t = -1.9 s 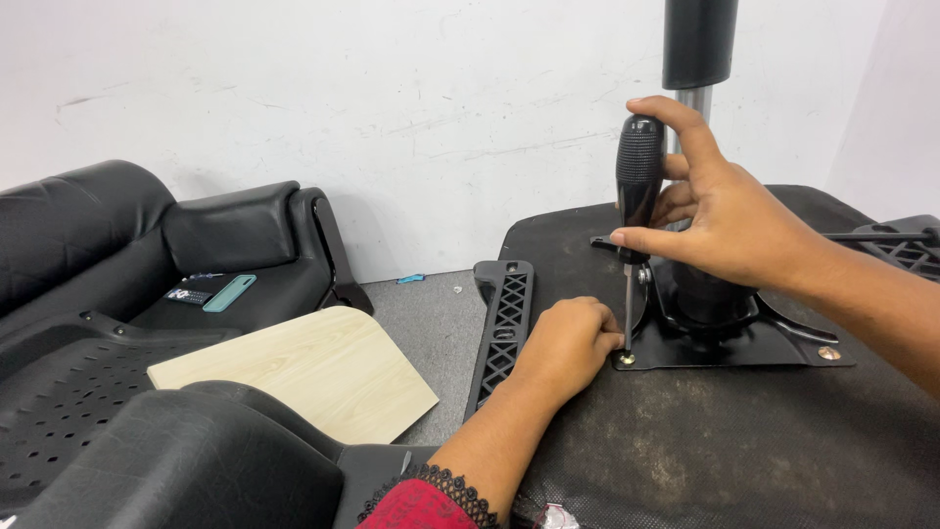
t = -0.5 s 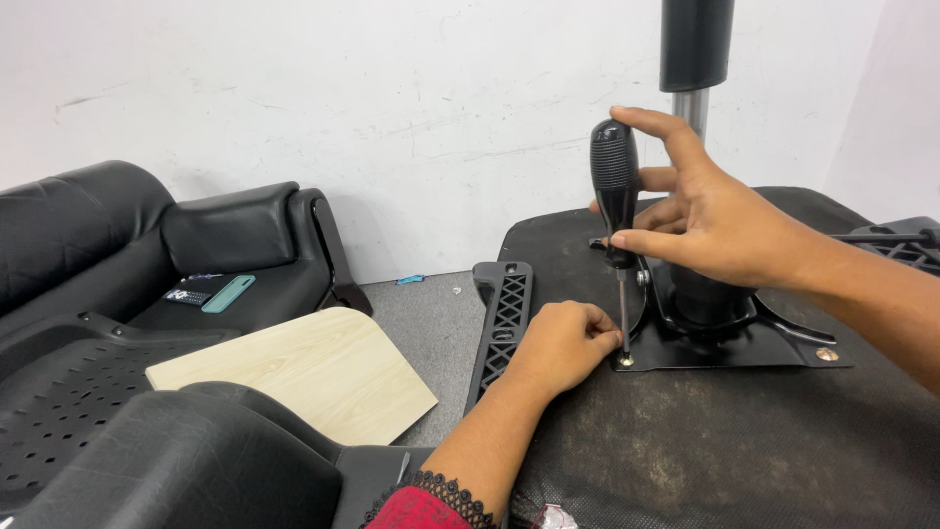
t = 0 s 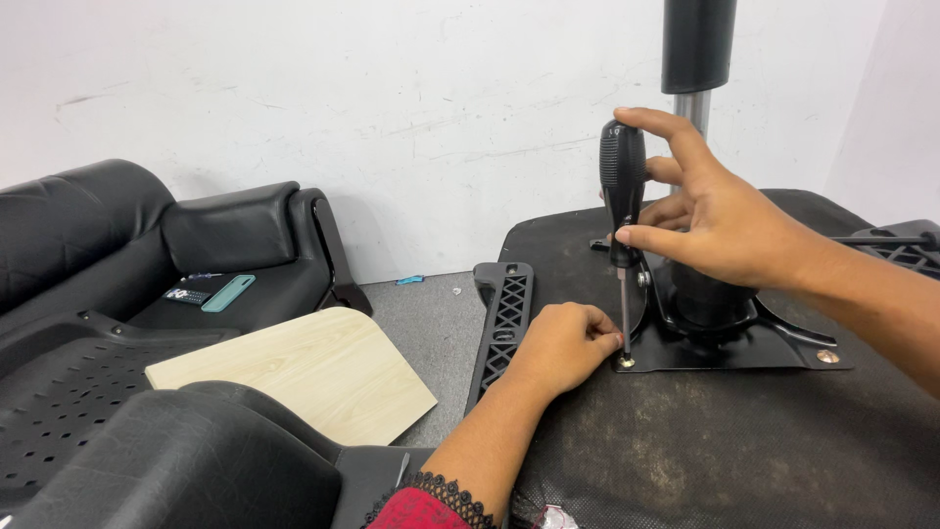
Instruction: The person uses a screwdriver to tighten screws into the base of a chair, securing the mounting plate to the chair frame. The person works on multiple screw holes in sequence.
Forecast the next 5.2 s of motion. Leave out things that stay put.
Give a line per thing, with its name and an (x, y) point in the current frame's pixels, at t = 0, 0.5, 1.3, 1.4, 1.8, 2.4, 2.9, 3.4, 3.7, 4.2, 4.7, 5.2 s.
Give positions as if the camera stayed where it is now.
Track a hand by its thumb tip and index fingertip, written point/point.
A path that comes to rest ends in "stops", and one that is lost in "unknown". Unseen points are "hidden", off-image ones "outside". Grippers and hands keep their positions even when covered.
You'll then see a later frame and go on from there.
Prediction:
right hand: (618, 237)/(628, 109) (621, 232)/(627, 100) (613, 229)/(649, 112) (617, 226)/(645, 108) (620, 234)/(648, 108) (609, 250)/(641, 103) (623, 237)/(629, 104) (622, 209)/(637, 98) (624, 221)/(661, 108) (633, 224)/(647, 110) (645, 218)/(642, 104) (618, 240)/(639, 102)

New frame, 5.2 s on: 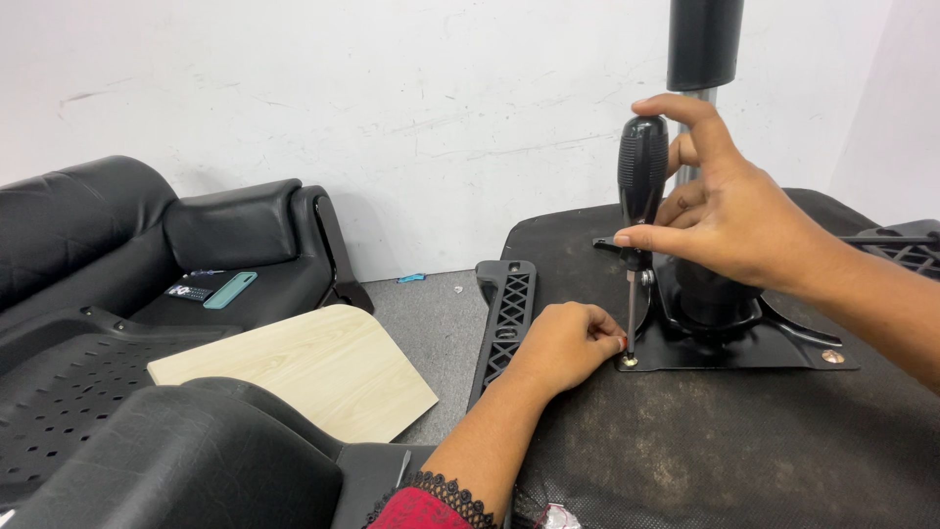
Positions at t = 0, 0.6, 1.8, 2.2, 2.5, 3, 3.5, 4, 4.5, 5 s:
right hand: (620, 240)/(642, 102) (622, 243)/(647, 110) (612, 233)/(642, 111) (633, 204)/(649, 99) (627, 219)/(634, 100) (623, 243)/(633, 100) (619, 257)/(642, 103) (623, 245)/(629, 104) (632, 222)/(629, 100) (632, 217)/(636, 96)

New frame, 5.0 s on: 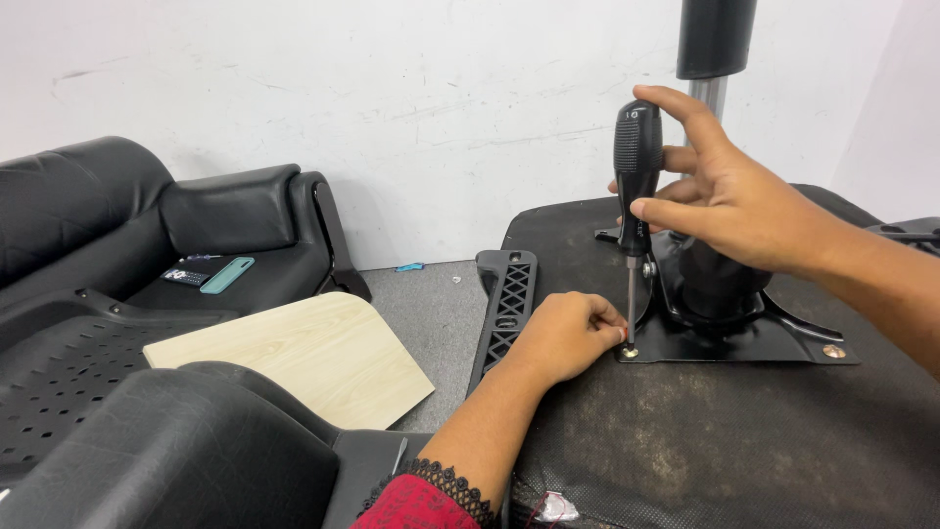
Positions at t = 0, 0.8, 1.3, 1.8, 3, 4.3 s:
right hand: (638, 209)/(645, 85) (640, 214)/(666, 91) (635, 221)/(658, 92) (625, 232)/(649, 94) (625, 224)/(654, 93) (632, 234)/(632, 89)

